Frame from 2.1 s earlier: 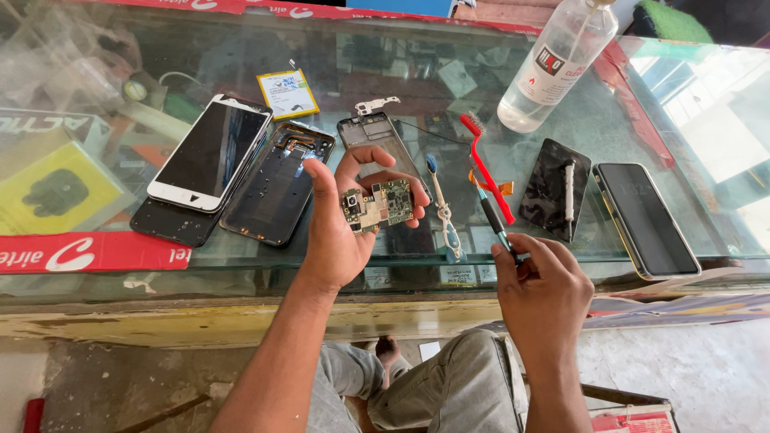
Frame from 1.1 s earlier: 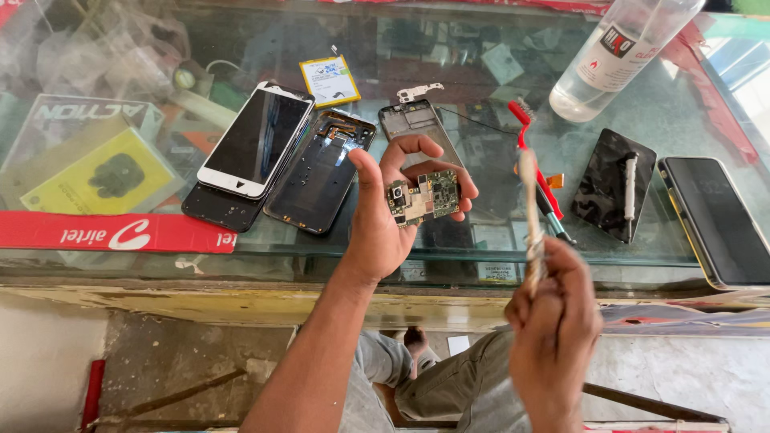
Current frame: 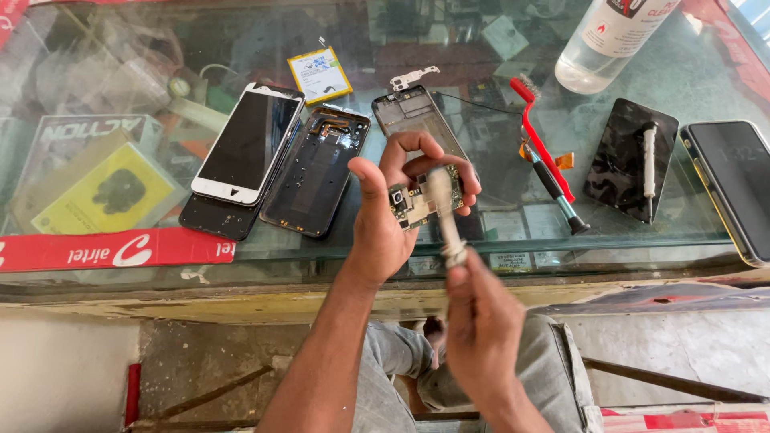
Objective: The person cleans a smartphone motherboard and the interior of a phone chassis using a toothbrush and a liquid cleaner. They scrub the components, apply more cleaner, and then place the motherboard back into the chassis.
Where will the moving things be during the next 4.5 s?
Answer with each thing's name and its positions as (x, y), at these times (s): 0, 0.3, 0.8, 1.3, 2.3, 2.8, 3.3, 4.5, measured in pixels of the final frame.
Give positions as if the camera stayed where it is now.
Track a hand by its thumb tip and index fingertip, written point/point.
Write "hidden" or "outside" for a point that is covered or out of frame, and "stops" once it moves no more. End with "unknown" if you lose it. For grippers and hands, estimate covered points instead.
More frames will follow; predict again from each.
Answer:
smartphone motherboard: (421, 198) (421, 198) (420, 198) (416, 189) (406, 186) (407, 184) (407, 184) (406, 191)
white toothbrush with blue bristles: (450, 235) (415, 256) (443, 231) (433, 250) (444, 238) (445, 246) (460, 235) (410, 238)
left hand: (346, 163)/(431, 165) (331, 168)/(430, 159) (330, 169)/(434, 167) (313, 164)/(420, 159) (316, 162)/(434, 165) (314, 156)/(435, 158) (316, 157)/(430, 159) (304, 167)/(434, 164)
right hand: (460, 264)/(455, 248) (440, 271)/(441, 249) (445, 269)/(444, 249) (455, 276)/(451, 255) (450, 274)/(444, 258) (452, 284)/(461, 244) (453, 281)/(459, 240) (436, 265)/(437, 222)

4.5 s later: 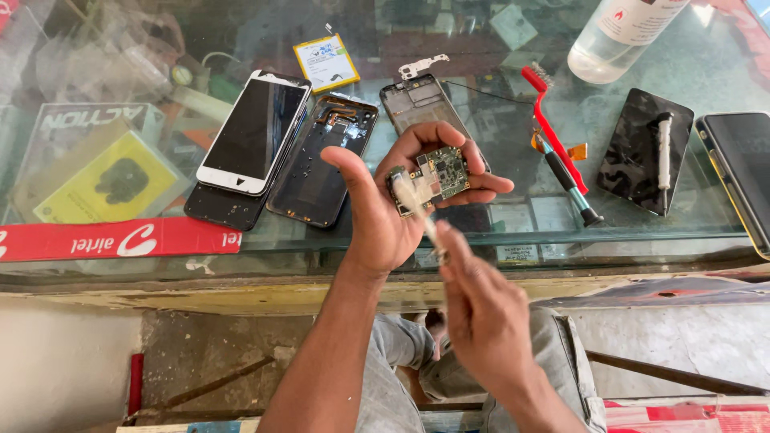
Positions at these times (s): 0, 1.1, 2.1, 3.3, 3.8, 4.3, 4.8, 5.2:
smartphone motherboard: (431, 179) (440, 188) (437, 188) (444, 187) (444, 178) (435, 180) (436, 179) (445, 176)
white toothbrush with blue bristles: (430, 229) (481, 211) (455, 245) (442, 241) (486, 236) (468, 245) (443, 258) (449, 249)
left hand: (327, 151)/(460, 153) (346, 143)/(458, 143) (351, 146)/(441, 145) (355, 140)/(439, 153) (362, 137)/(441, 151) (350, 131)/(432, 145) (351, 132)/(436, 147) (351, 134)/(478, 160)
right hand: (456, 257)/(459, 213) (481, 258)/(491, 225) (458, 285)/(466, 248) (465, 266)/(475, 234) (487, 278)/(497, 249) (481, 275)/(492, 248) (464, 287)/(477, 258) (470, 279)/(485, 250)

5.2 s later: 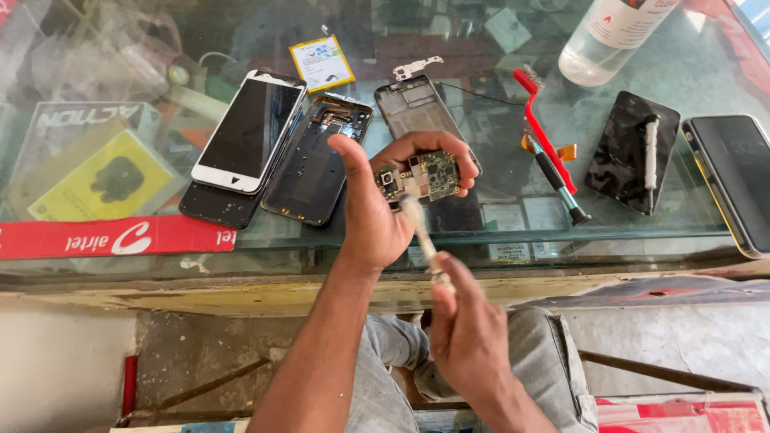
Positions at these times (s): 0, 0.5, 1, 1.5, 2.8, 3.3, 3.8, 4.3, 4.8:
white toothbrush with blue bristles: (430, 250) (435, 231) (418, 216) (404, 235) (456, 219) (424, 242) (424, 226) (415, 226) (417, 233)
left hand: (323, 142)/(449, 162) (325, 143)/(447, 168) (331, 154)/(449, 164) (318, 146)/(451, 171) (317, 151)/(440, 168) (320, 151)/(448, 161) (333, 152)/(443, 137) stops
right hand: (451, 279)/(464, 250) (448, 263)/(460, 226) (430, 269)/(433, 228) (420, 282)/(421, 241) (446, 268)/(450, 235) (445, 271)/(449, 237) (448, 248)/(458, 213) (431, 270)/(439, 233) (426, 273)/(434, 240)

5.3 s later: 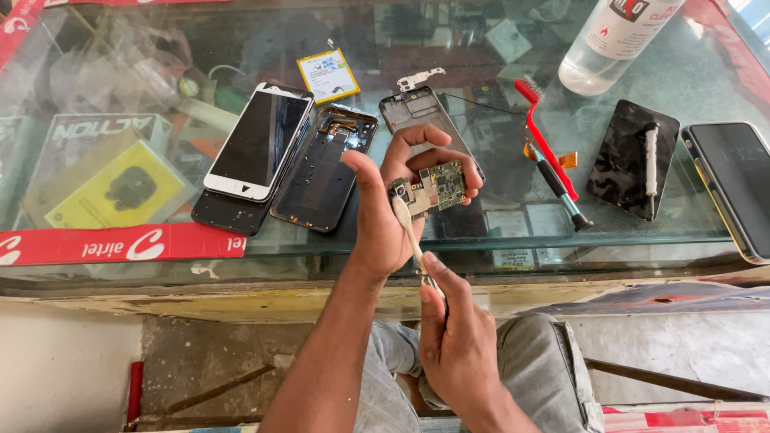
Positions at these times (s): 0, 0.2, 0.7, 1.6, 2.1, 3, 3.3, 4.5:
white toothbrush with blue bristles: (417, 253) (423, 246) (451, 238) (435, 243) (409, 256) (473, 219) (475, 204) (468, 247)
left hand: (342, 157)/(441, 147) (339, 159)/(441, 150) (324, 159)/(429, 149) (327, 154)/(445, 171) (333, 155)/(446, 165) (340, 152)/(449, 164) (346, 155)/(450, 147) (379, 203)/(447, 160)
right hand: (425, 291)/(432, 255) (432, 287)/(439, 254) (453, 280)/(461, 249) (448, 278)/(455, 246) (435, 277)/(444, 243) (462, 263)/(469, 233) (477, 253)/(484, 225) (497, 270)/(499, 239)

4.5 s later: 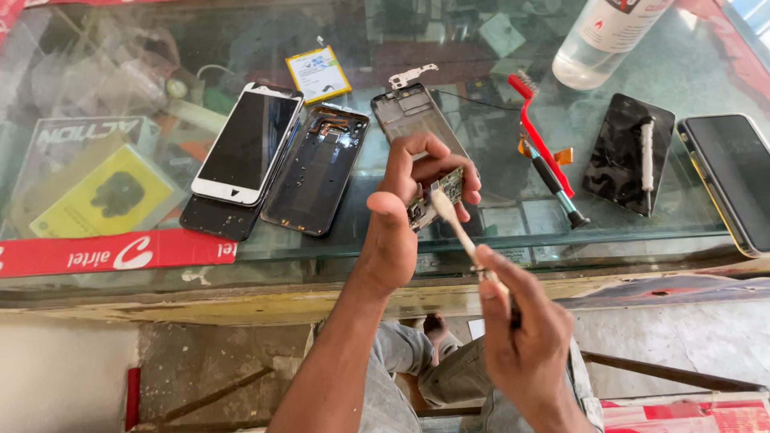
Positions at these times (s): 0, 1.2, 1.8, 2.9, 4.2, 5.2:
smartphone motherboard: (433, 198) (430, 194) (421, 188) (407, 198) stops
white toothbrush with blue bristles: (468, 247) (485, 257) (430, 269) (434, 269) (448, 232) (482, 227)
left hand: (376, 204)/(446, 156) (340, 174)/(464, 161) (323, 155)/(448, 163) (339, 154)/(422, 168) (339, 160)/(422, 174) (332, 160)/(438, 157)
right hand: (498, 270)/(500, 239) (500, 294)/(507, 259) (446, 298)/(456, 263) (447, 294)/(458, 262) (438, 246)/(463, 207) (488, 248)/(450, 239)

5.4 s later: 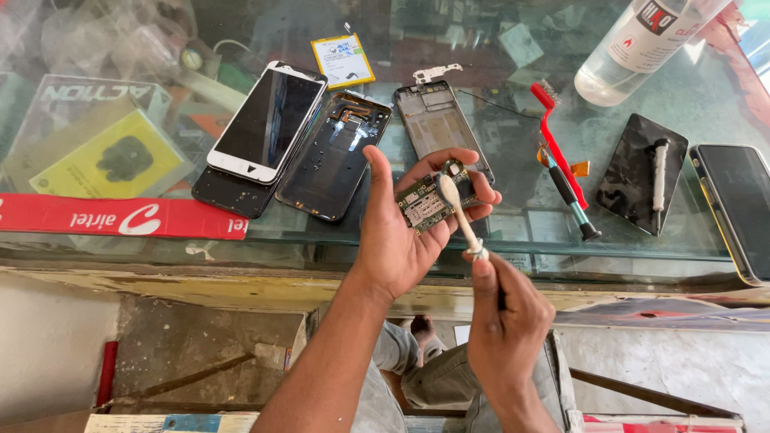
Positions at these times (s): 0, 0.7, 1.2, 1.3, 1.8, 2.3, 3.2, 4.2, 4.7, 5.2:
smartphone motherboard: (434, 196) (443, 201) (440, 206) (440, 204) (439, 204) (438, 199) (442, 196) (447, 200) (432, 195) (434, 180)
white toothbrush with blue bristles: (469, 235) (478, 226) (479, 234) (437, 258) (447, 266) (452, 264) (442, 267) (439, 259) (480, 268) (498, 276)
left hand: (359, 147)/(470, 158) (366, 150)/(483, 172) (358, 152)/(485, 175) (354, 155)/(486, 168) (359, 157)/(481, 171) (360, 149)/(478, 166) (362, 147)/(477, 169) (364, 143)/(484, 167) (398, 152)/(472, 155) (438, 173)/(429, 128)
right hand: (473, 262)/(472, 253) (473, 258)/(479, 244) (479, 263)/(482, 250) (465, 274)/(471, 258) (468, 284)/(472, 269) (469, 284)/(476, 272) (467, 287)/(477, 269) (473, 273)/(480, 258) (498, 296)/(490, 287) (507, 307)/(489, 295)

